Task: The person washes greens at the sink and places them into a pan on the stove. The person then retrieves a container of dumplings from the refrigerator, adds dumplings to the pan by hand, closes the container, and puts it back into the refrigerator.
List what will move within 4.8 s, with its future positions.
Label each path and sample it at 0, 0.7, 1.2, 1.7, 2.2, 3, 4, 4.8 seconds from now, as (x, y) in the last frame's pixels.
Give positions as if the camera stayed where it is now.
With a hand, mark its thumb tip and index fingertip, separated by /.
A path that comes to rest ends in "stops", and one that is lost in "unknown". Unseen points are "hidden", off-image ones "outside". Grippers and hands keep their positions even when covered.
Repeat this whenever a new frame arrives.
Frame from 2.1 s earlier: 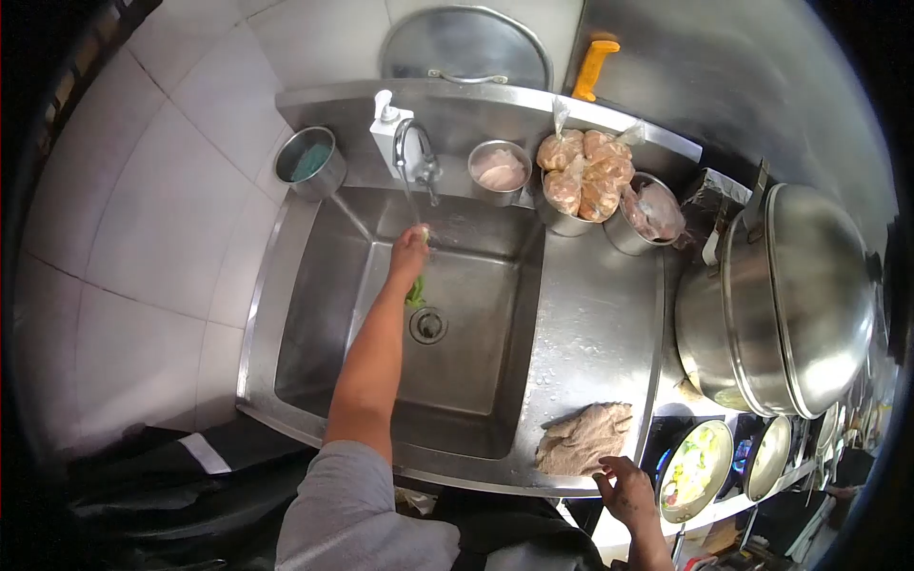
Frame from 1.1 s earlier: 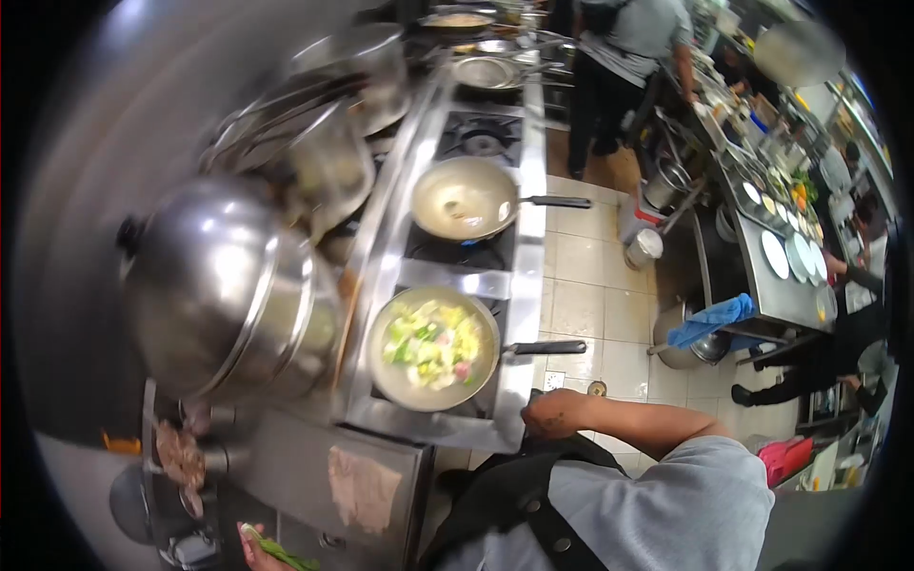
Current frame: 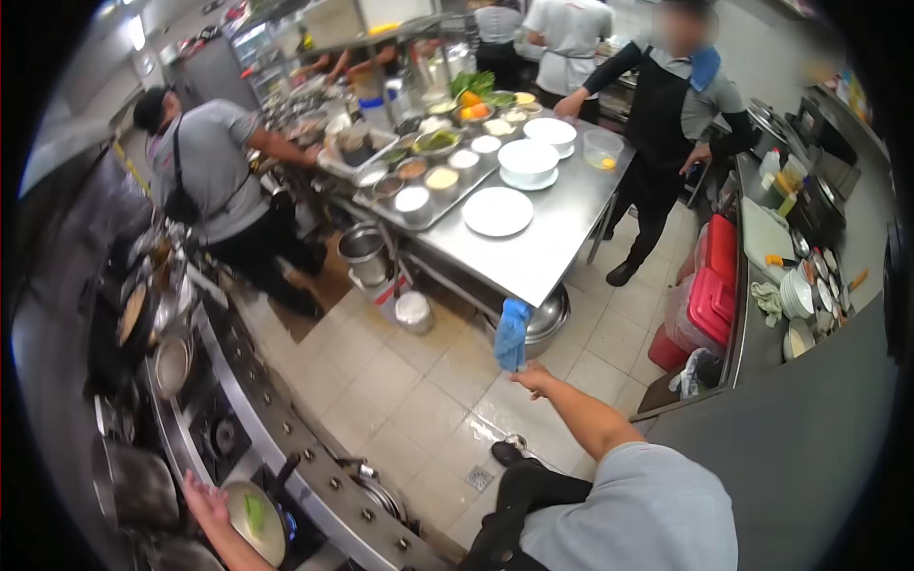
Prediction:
bunch of bok choy: hidden hidden hidden hidden hidden (463, 77) (480, 42) (477, 347)
blue towel: (511, 334) (520, 377) (512, 324) stops
left hand: (187, 473)/(198, 472) (526, 346)/(527, 354) (462, 286)/(465, 289) (455, 265)/(456, 268) (457, 254)/(461, 260) (456, 251)/(459, 256) (511, 104)/(466, 108) (461, 383)/(461, 377)
right hand: (509, 376)/(526, 369) (540, 333)/(543, 331) (592, 241)/(600, 237) (539, 99)/(537, 98) (471, 88)/(470, 85) (463, 67)/(460, 65) (482, 28)/(477, 29) (454, 268)/(451, 277)

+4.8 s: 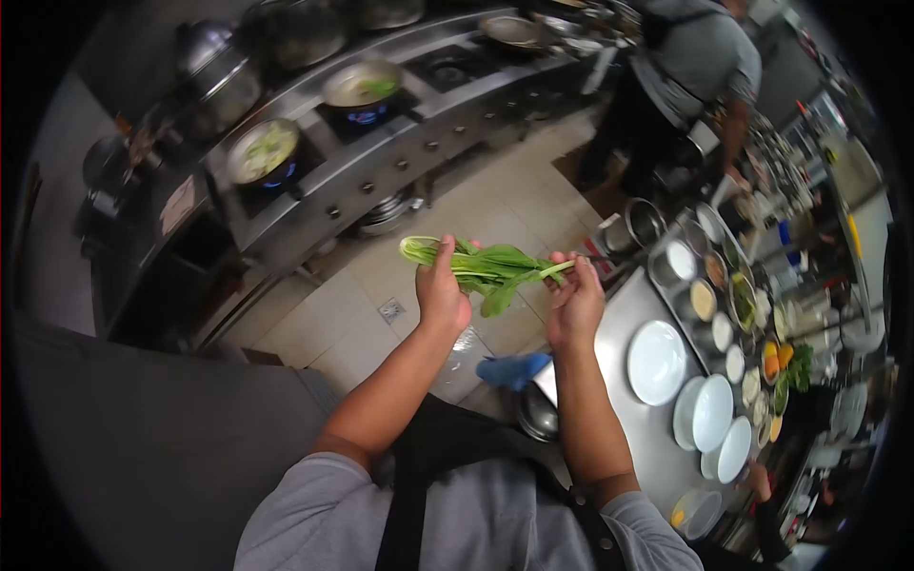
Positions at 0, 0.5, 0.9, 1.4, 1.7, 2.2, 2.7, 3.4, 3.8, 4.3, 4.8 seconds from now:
bunch of bok choy: (486, 267) (304, 237) (304, 202) (324, 108) (281, 127) (193, 179) (126, 235) (121, 204) (115, 228) (119, 224) (117, 219)
left hand: (446, 237)/(456, 243) (273, 213)/(290, 213) (247, 176)/(270, 169) (297, 78)/(305, 82) (268, 100)/(268, 101) (170, 158)/(176, 155) (114, 216)/(116, 219) (111, 194)/(113, 193) (105, 218)/(107, 217) (106, 216)/(108, 213) (105, 209)/(106, 205)
right hand: (583, 259)/(574, 256) (295, 248)/(282, 216) (303, 181)/(298, 174) (322, 77)/(316, 79) (277, 103)/(275, 101) (183, 148)/(185, 147) (169, 185)/(174, 189) (119, 200)/(125, 203) (103, 216)/(107, 215) (111, 211)/(113, 209) (107, 209)/(108, 206)

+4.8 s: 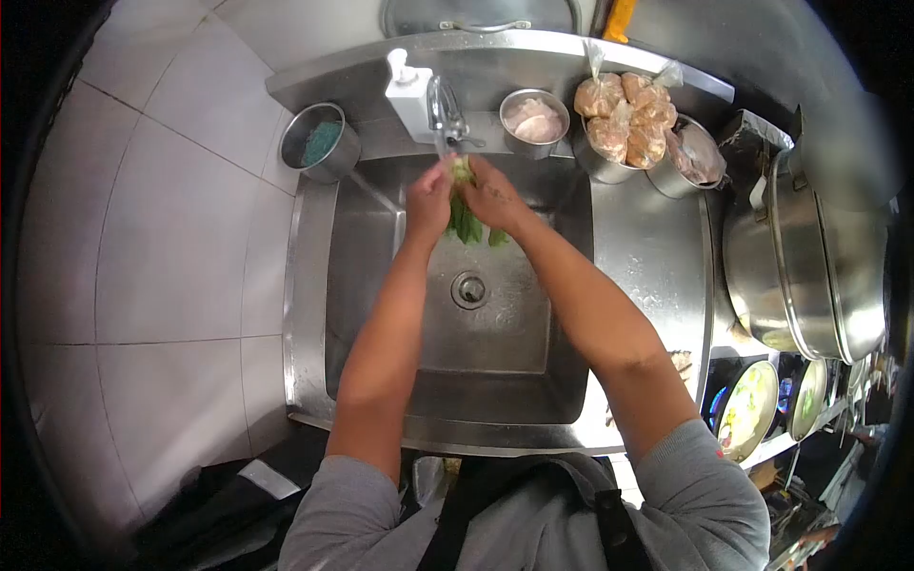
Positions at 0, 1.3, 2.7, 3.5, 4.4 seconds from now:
bunch of bok choy: (466, 211) (545, 395) (802, 400) stops
left hand: (452, 173)/(452, 155) (428, 173)/(418, 146) (560, 509)/(550, 504) (583, 544)/(573, 540) (660, 503)/(657, 497)
right hand: (460, 182)/(461, 167) (557, 426)/(555, 406) (811, 500)/(814, 494) outside (738, 566)/(743, 557)

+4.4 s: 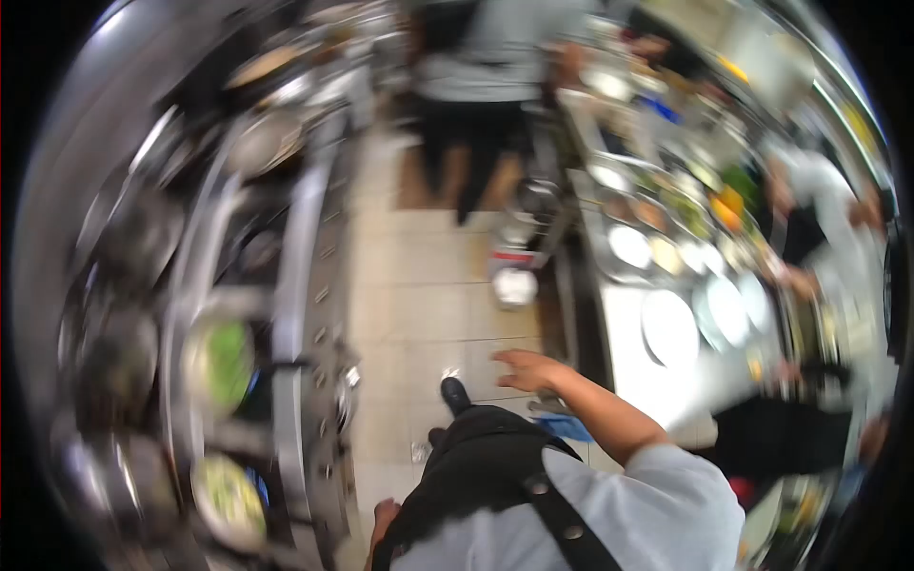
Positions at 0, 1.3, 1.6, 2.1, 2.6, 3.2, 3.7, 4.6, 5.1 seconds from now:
left hand: (401, 501)/(396, 501) (409, 308)/(402, 317) (409, 314)/(407, 313) (408, 322)/(406, 326) (410, 331)/(411, 331) (402, 332)/(397, 336) (399, 384)/(397, 392) (398, 511)/(402, 510) (374, 389)/(375, 392)
right hand: (499, 383)/(496, 356) (705, 234)/(702, 233) (698, 236)/(696, 236) (696, 233)/(693, 233) (697, 228)/(695, 229) (700, 218)/(699, 220) (657, 137)/(653, 131) (236, 311)/(234, 297) (661, 109)/(662, 107)

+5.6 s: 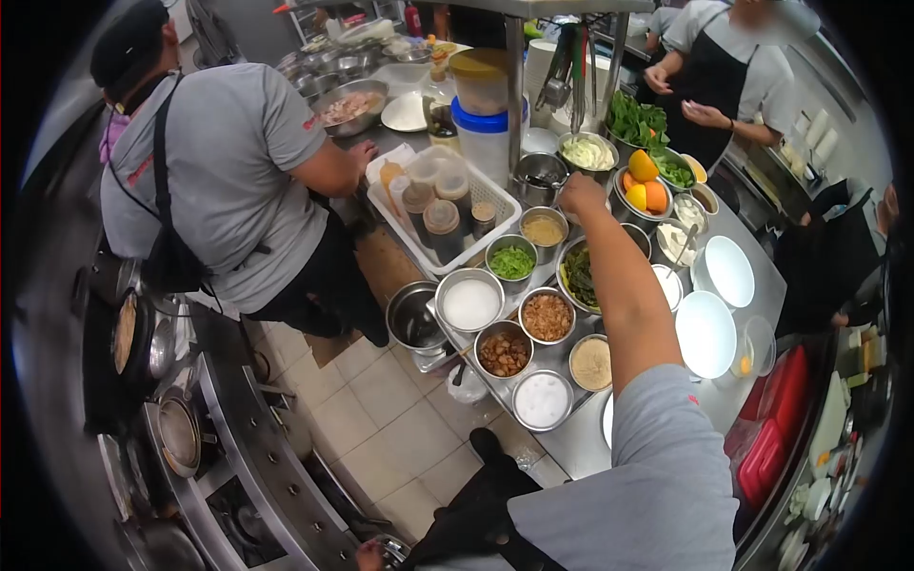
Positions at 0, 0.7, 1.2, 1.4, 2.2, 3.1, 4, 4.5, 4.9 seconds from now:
handful of white cubes: hidden hidden (575, 201) (586, 198) outside outside hidden hidden hidden
left hand: (377, 542)/(381, 542) (382, 536)/(381, 536) (383, 536)/(380, 539) (387, 541)/(388, 545) outside outside outside outside outside/(610, 563)
right hand: (567, 192)/(574, 186) (592, 205)/(593, 195) (586, 211)/(587, 196) (588, 205)/(593, 188) (244, 569)/(231, 555) unknown

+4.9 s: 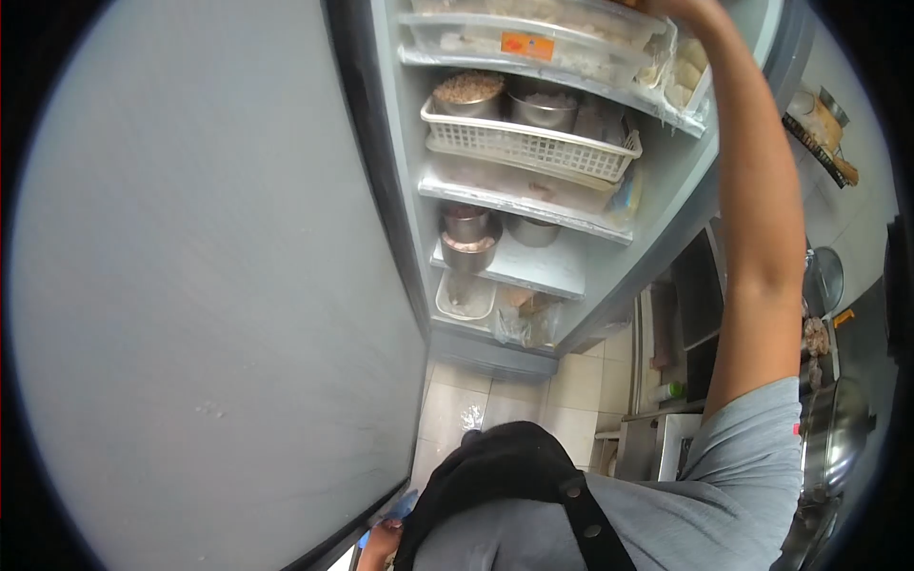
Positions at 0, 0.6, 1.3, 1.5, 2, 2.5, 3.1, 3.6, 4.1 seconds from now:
gray refrigerator door: (214, 300) (230, 295) (209, 259) (186, 243) (306, 232) (251, 267) (247, 295) (243, 304) (251, 308)
bamboo steamer basket with dumplings: (628, 4) (620, 276) (563, 259) (555, 274) stops
bamboo steamer basket with dumplings: outside outside outside outside outside (664, 161) (574, 252) (567, 254) (563, 252)
left hand: (402, 526)/(399, 523) (426, 435)/(413, 438) (419, 446)/(408, 451) (407, 445)/(393, 445) (410, 424)/(396, 421) (437, 397)/(424, 394) (441, 403)/(427, 398) (430, 427)/(417, 424) (537, 319)/(526, 316)
right hand: outside (676, 310)/(687, 267) (568, 259)/(571, 244) (597, 45)/(607, 18) outside (732, 216)/(727, 172) (574, 272)/(578, 262) stops

